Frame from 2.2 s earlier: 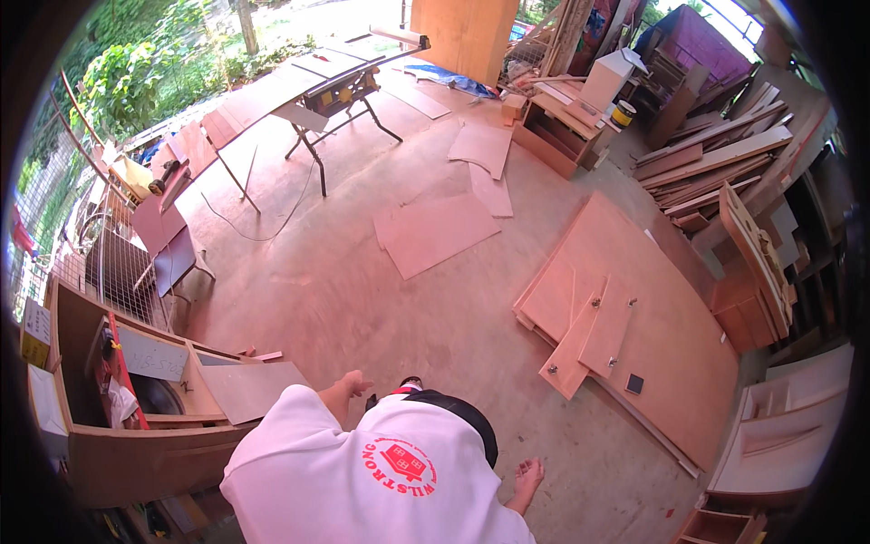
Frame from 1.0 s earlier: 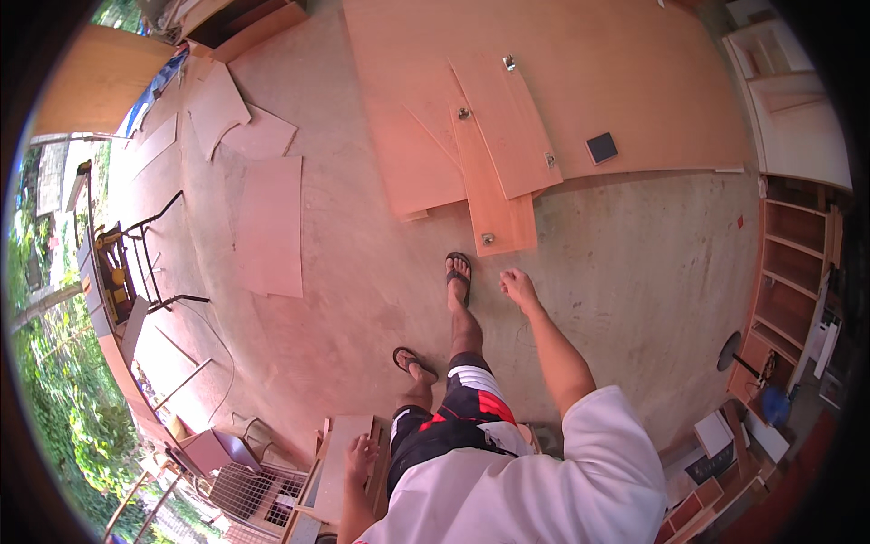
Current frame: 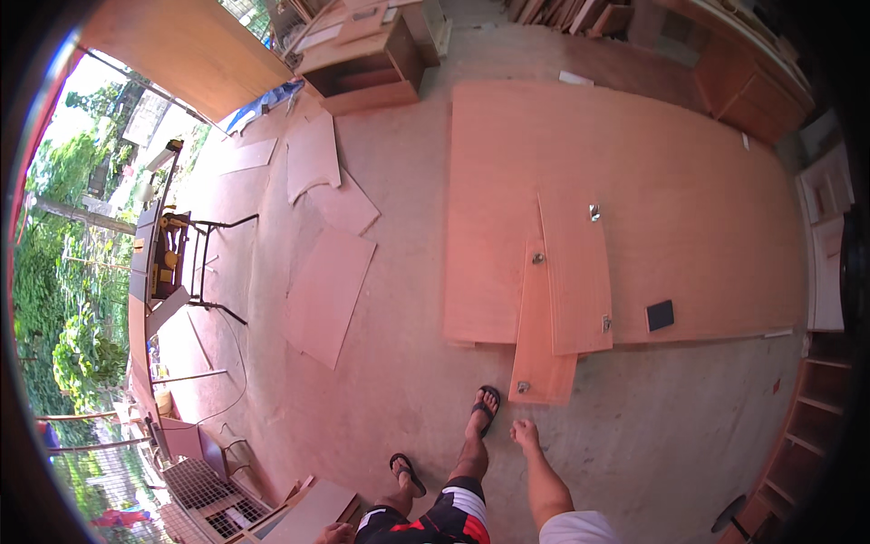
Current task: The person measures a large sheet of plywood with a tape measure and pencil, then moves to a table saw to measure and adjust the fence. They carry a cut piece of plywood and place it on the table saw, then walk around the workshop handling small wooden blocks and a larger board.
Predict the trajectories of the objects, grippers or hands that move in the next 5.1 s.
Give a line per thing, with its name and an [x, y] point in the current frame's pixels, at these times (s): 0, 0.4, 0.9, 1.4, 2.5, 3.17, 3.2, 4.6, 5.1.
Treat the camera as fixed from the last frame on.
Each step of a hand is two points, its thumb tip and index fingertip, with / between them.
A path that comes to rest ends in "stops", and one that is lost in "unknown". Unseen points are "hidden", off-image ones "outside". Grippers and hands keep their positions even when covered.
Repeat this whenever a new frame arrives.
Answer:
left hand: [347, 525]/[352, 528] [351, 500]/[358, 502] [300, 410]/[309, 411] [253, 329]/[264, 329] [323, 307]/[329, 307] [488, 485]/[486, 478] [490, 486]/[487, 481] outside outside
right hand: [512, 420]/[512, 425] [521, 389]/[521, 393] [458, 353]/[462, 359] [405, 309]/[412, 314] [355, 495]/[352, 491] outside outside outside outside

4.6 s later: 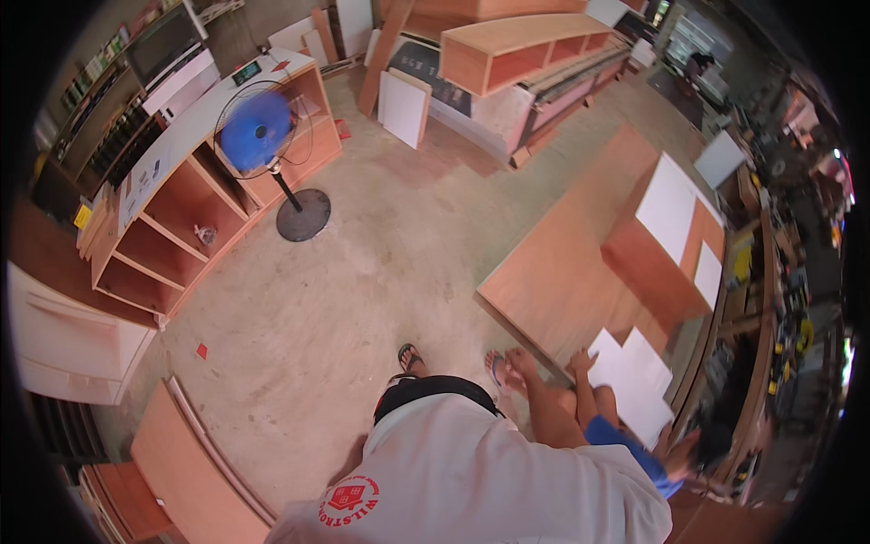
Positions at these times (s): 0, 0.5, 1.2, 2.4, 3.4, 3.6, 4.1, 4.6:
left hand: [377, 419]/[381, 423] [335, 229]/[340, 232] [331, 162]/[334, 166] [327, 39]/[329, 43] [317, 35]/[315, 39] [315, 34]/[312, 35] [315, 37]/[313, 35] [319, 39]/[319, 41]
right hand: [505, 357]/[506, 359] [484, 267]/[484, 272] [423, 129]/[426, 136] [370, 45]/[373, 50] [315, 15]/[316, 11] stops

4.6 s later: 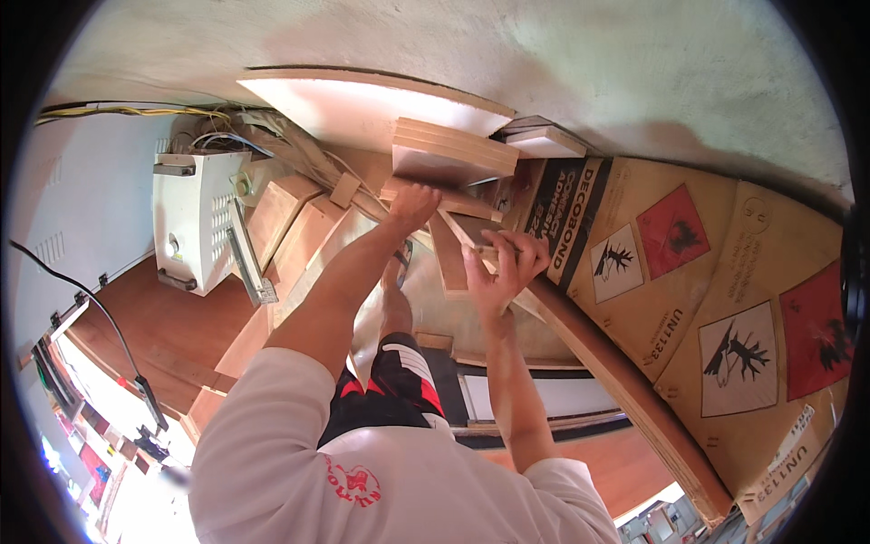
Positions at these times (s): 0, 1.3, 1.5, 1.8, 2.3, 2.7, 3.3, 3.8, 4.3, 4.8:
white laminated plywood panel: [446, 205] [270, 438] [270, 458] [282, 510] [290, 524] [259, 532] [213, 516] [170, 500] [171, 499] [178, 515]
narrow brown wooden plank: [464, 253] [435, 215] [443, 240] hidden hidden hidden hidden hidden hidden hidden
left hand: [431, 201]/[431, 199] [268, 504]/[260, 498] [277, 514]/[269, 509] outside outside outside outside [260, 515]/[262, 513] [199, 534]/[199, 535] [197, 529]/[200, 526]
right hand: [474, 246]/[490, 241] [463, 113]/[498, 101] [344, 254]/[351, 238] [263, 419]/[263, 407] [264, 502]/[264, 494] [249, 515]/[241, 507] [198, 515]/[198, 509] [162, 514]/[162, 507] [163, 510]/[165, 506] [167, 519]/[170, 517]

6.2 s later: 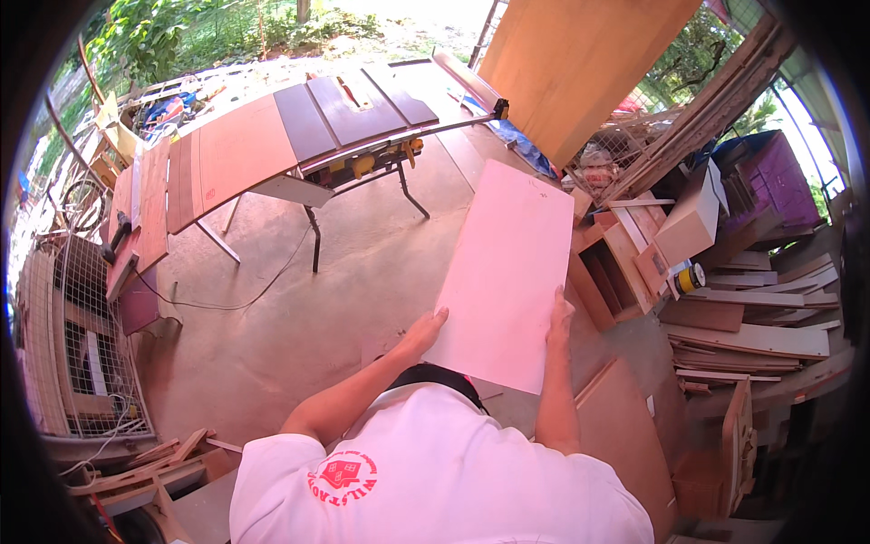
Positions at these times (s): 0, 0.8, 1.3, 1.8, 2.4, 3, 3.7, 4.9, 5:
white laminated plywood panel: [506, 276] [457, 111] [437, 94] [434, 91] [431, 92] [425, 90] [299, 132] [306, 520] outside
left hand: [444, 308]/[444, 319] [443, 134]/[440, 142] [428, 113]/[424, 115] [426, 112]/[420, 114] [423, 108]/[419, 114] [423, 109]/[413, 115] [348, 206]/[336, 221] [464, 446]/[461, 442] [460, 501]/[462, 498]
right hand: [559, 286]/[545, 296] [493, 104]/[493, 119] [462, 84]/[464, 96] [457, 80]/[460, 92] [450, 82]/[454, 94] [451, 78]/[447, 81] [340, 96]/[340, 114] [290, 520]/[276, 511] outside

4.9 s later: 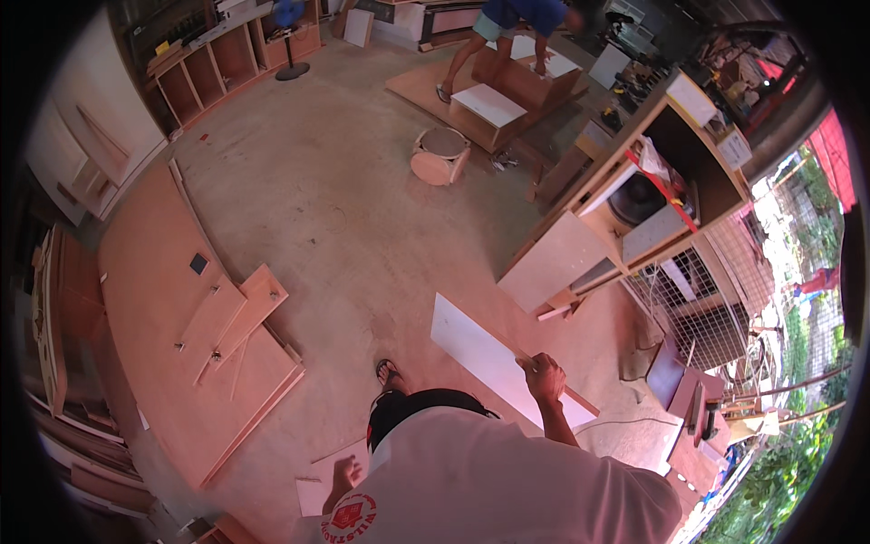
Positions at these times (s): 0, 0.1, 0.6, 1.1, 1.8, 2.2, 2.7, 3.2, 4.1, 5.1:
white laminated plywood panel: [503, 364] [477, 320] [361, 161] [310, 100] [277, 102] [283, 73] [299, 41] [309, 27] [315, 16] [313, 20]
left hand: [351, 452]/[355, 454] [333, 392]/[331, 393] [296, 175]/[291, 165] [287, 96]/[280, 93] [271, 103]/[264, 103] [281, 74]/[274, 76] [296, 42]/[291, 42] [307, 26]/[303, 27] [315, 16]/[311, 17] [314, 20]/[311, 21]
right hand: [520, 360]/[534, 363] [500, 320]/[515, 322] [381, 145]/[394, 141] [348, 94]/[356, 95] [392, 96]/[391, 101] [359, 31]/[360, 36] [358, 50]/[358, 54] [370, 9]/[370, 12] [348, 1]/[349, 4] outside/[353, 2]

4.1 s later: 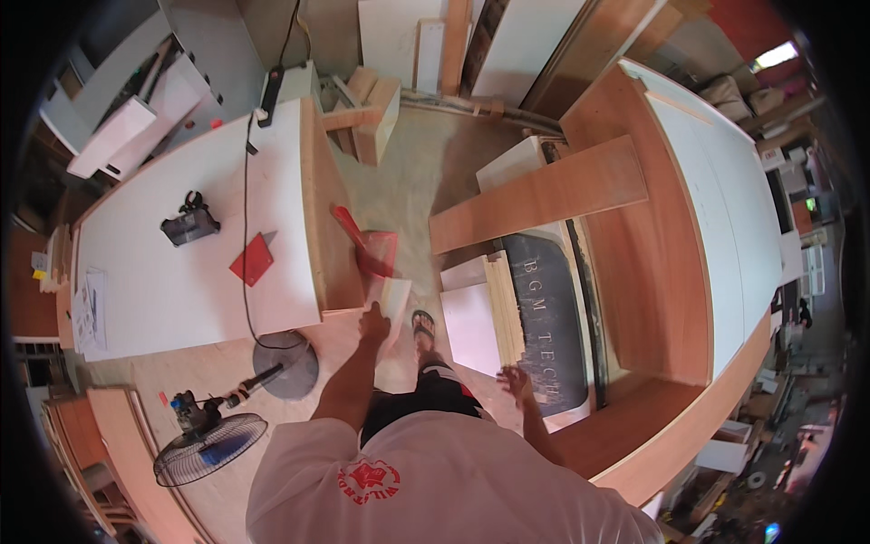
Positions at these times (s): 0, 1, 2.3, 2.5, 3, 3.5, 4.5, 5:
white laminated plywood panel: [390, 307] [387, 290] [446, 69] [437, 44] [438, 27] [434, 15] [440, 8] [449, 26]
narrow brown wooden plank: [455, 44] [455, 44] [455, 44] [455, 44] [455, 44] [454, 46] [473, 74] [464, 71]
left hand: [386, 321]/[377, 309] [384, 309]/[378, 303] [439, 57]/[435, 55] [427, 34]/[423, 31] [432, 21]/[425, 17] [427, 12]/[427, 10] [432, 3]/[436, 3] [442, 21]/[446, 20]
right hand: [504, 371]/[500, 372] [534, 312]/[533, 315] [508, 212]/[502, 214] [502, 142]/[499, 148] [492, 39]/[493, 43] [457, 1]/outside [483, 34]/[482, 24] [472, 30]/[472, 26]

